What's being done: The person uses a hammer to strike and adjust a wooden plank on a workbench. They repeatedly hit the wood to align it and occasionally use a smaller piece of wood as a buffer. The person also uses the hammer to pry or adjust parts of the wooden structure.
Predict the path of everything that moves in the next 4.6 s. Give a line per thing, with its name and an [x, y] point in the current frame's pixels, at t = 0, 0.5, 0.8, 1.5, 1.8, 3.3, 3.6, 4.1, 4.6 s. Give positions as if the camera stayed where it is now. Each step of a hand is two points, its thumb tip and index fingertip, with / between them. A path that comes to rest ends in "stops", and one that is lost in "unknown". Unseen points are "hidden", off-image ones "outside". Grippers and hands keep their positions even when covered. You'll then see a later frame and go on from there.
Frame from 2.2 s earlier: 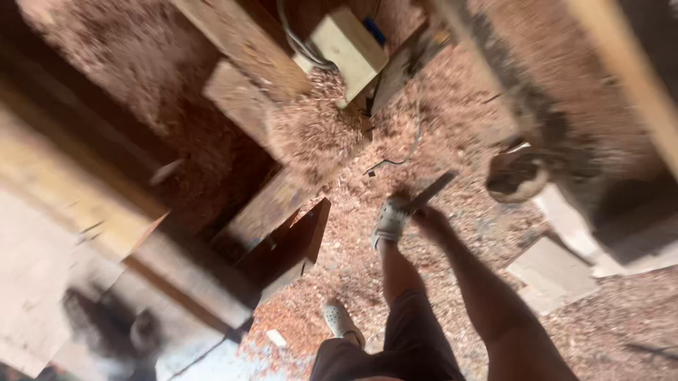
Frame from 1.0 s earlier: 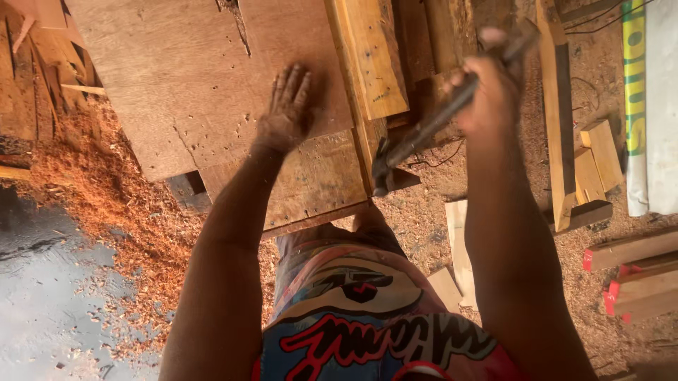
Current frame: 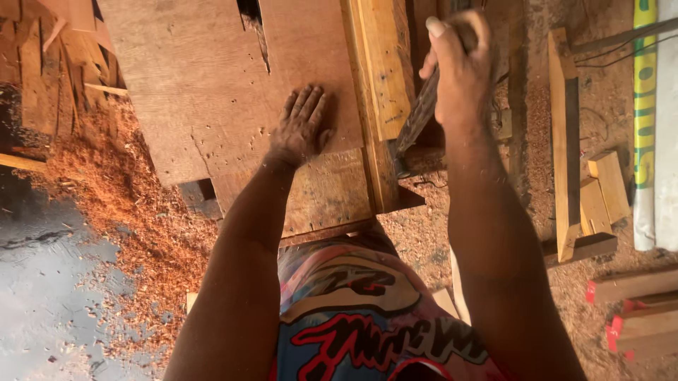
dark claw hammer: [423, 109] [414, 189] [363, 180] [354, 180] [354, 180] [297, 187] [292, 195] [293, 191] [309, 182]
short yellow wooden plank: [385, 66] [385, 66] [385, 66] outside [376, 8] [277, 271] [275, 270] [279, 274] [244, 298]
left hand: [332, 129]/[323, 90] [308, 121]/[300, 94] [277, 129]/[260, 101] [281, 140]/[267, 113] [283, 134]/[266, 106] [284, 256]/[281, 252] [284, 256]/[284, 253] [282, 256]/[282, 253] [249, 283]/[257, 282]
right hand: [433, 27]/[443, 24] [495, 122]/[491, 132] [428, 117]/[455, 99] [443, 46]/[447, 53] [479, 54]/[455, 51] [315, 194]/[322, 190] [302, 199]/[315, 198] [306, 201]/[317, 199] [318, 193]/[332, 192]

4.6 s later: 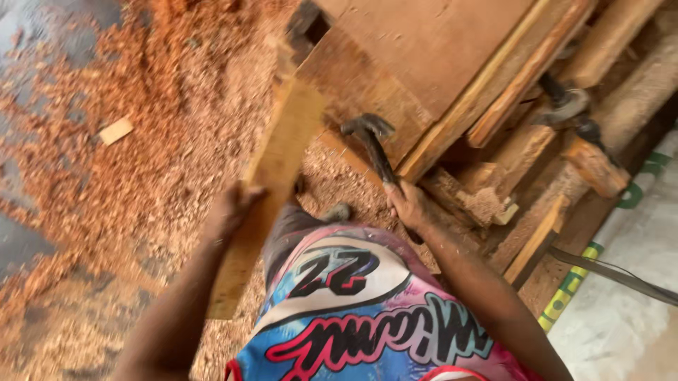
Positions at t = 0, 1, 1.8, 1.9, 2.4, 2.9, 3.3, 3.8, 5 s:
dark claw hammer: [383, 167] [391, 138] [355, 133] [368, 129] [358, 120] [431, 165] stops
short yellow wooden plank: [265, 196] [217, 152] [222, 152] [224, 157] [191, 165] [344, 59] [545, 206] [479, 206] hidden
left hand: [260, 186]/[253, 192] [230, 158]/[225, 153] [234, 158]/[232, 154] [234, 161]/[229, 152] [202, 169]/[209, 154] [348, 59]/[384, 55] [564, 167]/[548, 140] [385, 131]/[387, 86] [394, 147]/[397, 102]
right hand: [389, 182]/[388, 190] [399, 174]/[387, 170] [364, 159]/[372, 168] [373, 158]/[374, 163] [367, 144]/[378, 138] [433, 244]/[413, 190] [493, 310]/[499, 263] [484, 243]/[461, 225] [446, 153]/[441, 155]

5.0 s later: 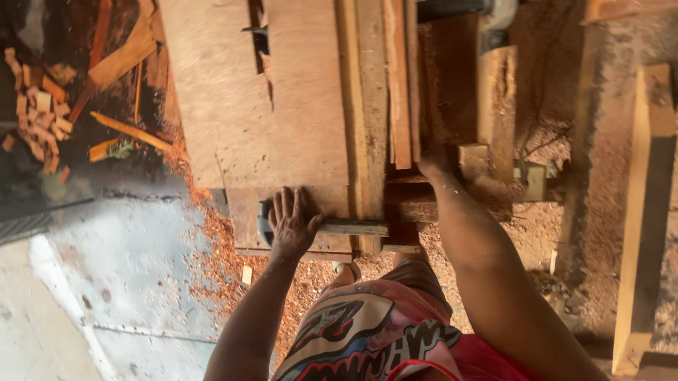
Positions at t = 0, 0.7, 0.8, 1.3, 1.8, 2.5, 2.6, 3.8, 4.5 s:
dark claw hammer: [323, 225] [286, 230] [278, 234] [330, 246] [339, 200] [366, 176] [376, 172] [358, 212] [317, 10]
left hand: [321, 216]/[295, 186] [292, 231]/[275, 202] [266, 233]/[252, 208] [174, 169]/[146, 165] [171, 158]/[164, 159] [160, 164]/[157, 167] [162, 165]/[157, 167] [171, 167]/[161, 167] [300, 149]/[294, 113]
right hand: [415, 137]/[424, 133] [322, 241]/[321, 208] [320, 237]/[324, 208] [334, 259]/[343, 245] [344, 194]/[349, 194] [363, 184]/[364, 181] [364, 182]/[365, 179] [357, 211]/[364, 210] [325, 58]/[332, 54]

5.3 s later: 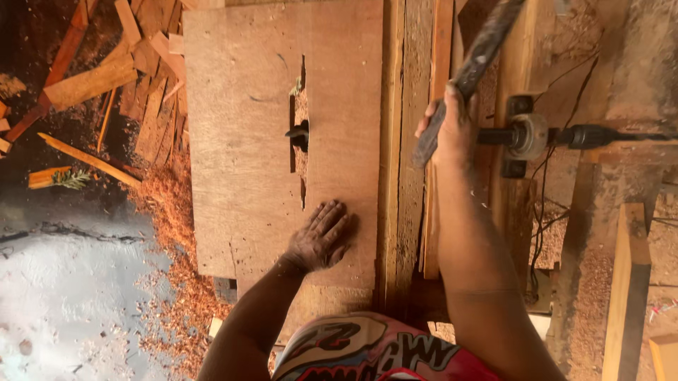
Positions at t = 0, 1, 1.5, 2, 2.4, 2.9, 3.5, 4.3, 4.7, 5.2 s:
dark claw hammer: [475, 66] [438, 107] [421, 125] [426, 143] [419, 155] [423, 129] [426, 109] [440, 314] [348, 318] [397, 316]
left hand: [346, 246]/[346, 215] [344, 249]/[348, 221] [313, 242]/[303, 212] [214, 201]/[181, 204] [212, 202]/[182, 204] [214, 205]/[183, 206] [212, 209]/[186, 210] [278, 236]/[259, 200] [280, 231]/[267, 199] [256, 216]/[263, 189]
right hand: [444, 95]/[443, 89] [418, 138]/[440, 119] [413, 149]/[414, 142] [418, 176]/[416, 172] [404, 180]/[405, 180] [407, 154]/[405, 155] [413, 142]/[414, 143] [429, 315]/[433, 306] [341, 326]/[345, 319] [384, 319]/[389, 306]

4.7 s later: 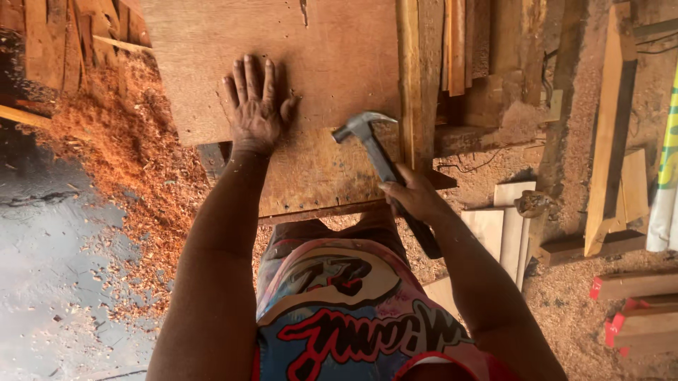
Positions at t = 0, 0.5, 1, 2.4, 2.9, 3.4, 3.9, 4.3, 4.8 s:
dark claw hammer: [388, 175] [437, 158] [442, 160] [444, 165] [436, 169] [435, 167] [434, 161] [433, 163] [446, 179]
left hand: [291, 98]/[267, 62] [253, 99]/[258, 55] [265, 120]/[239, 94] [264, 188]/[266, 185] [277, 191]/[271, 183] [278, 190]/[265, 187] [276, 189]/[268, 184] [279, 188]/[270, 184] [266, 201]/[238, 179]
right hand: [384, 183]/[384, 180] [426, 162]/[425, 154] [425, 168]/[433, 157] [433, 160]/[425, 155] [425, 160]/[421, 155] [423, 162]/[421, 158] [421, 161]/[424, 154] [421, 160]/[425, 154] [429, 179]/[439, 176]

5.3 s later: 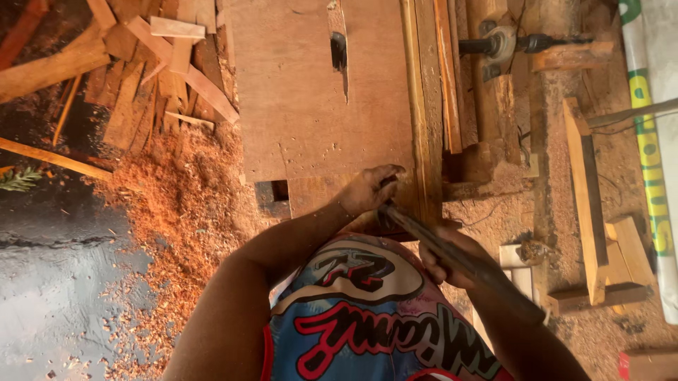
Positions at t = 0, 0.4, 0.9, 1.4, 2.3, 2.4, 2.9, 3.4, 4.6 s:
dark claw hammer: [450, 252] [462, 192] [461, 175] [424, 170] [402, 185] [402, 169] [440, 139] [443, 155] [492, 177]
slotted plywood sheet: [321, 76] [321, 76] [346, 122] [354, 123] [358, 116] [358, 112] [340, 104] [338, 103] [358, 95]
left hand: [400, 186]/[405, 169] [398, 185]/[397, 181] [275, 176]/[272, 170] [283, 171]/[291, 163] [290, 167]/[297, 169] [288, 168]/[297, 165] [277, 171]/[287, 166] [276, 168]/[285, 164] [286, 143]/[299, 134]
right hand: [443, 225]/[418, 229] [518, 172]/[507, 152] [484, 130]/[482, 128] [432, 142]/[439, 119] [411, 157]/[415, 156] [405, 142]/[409, 141] [449, 85]/[457, 85] [449, 105]/[454, 108] [527, 132]/[531, 131]

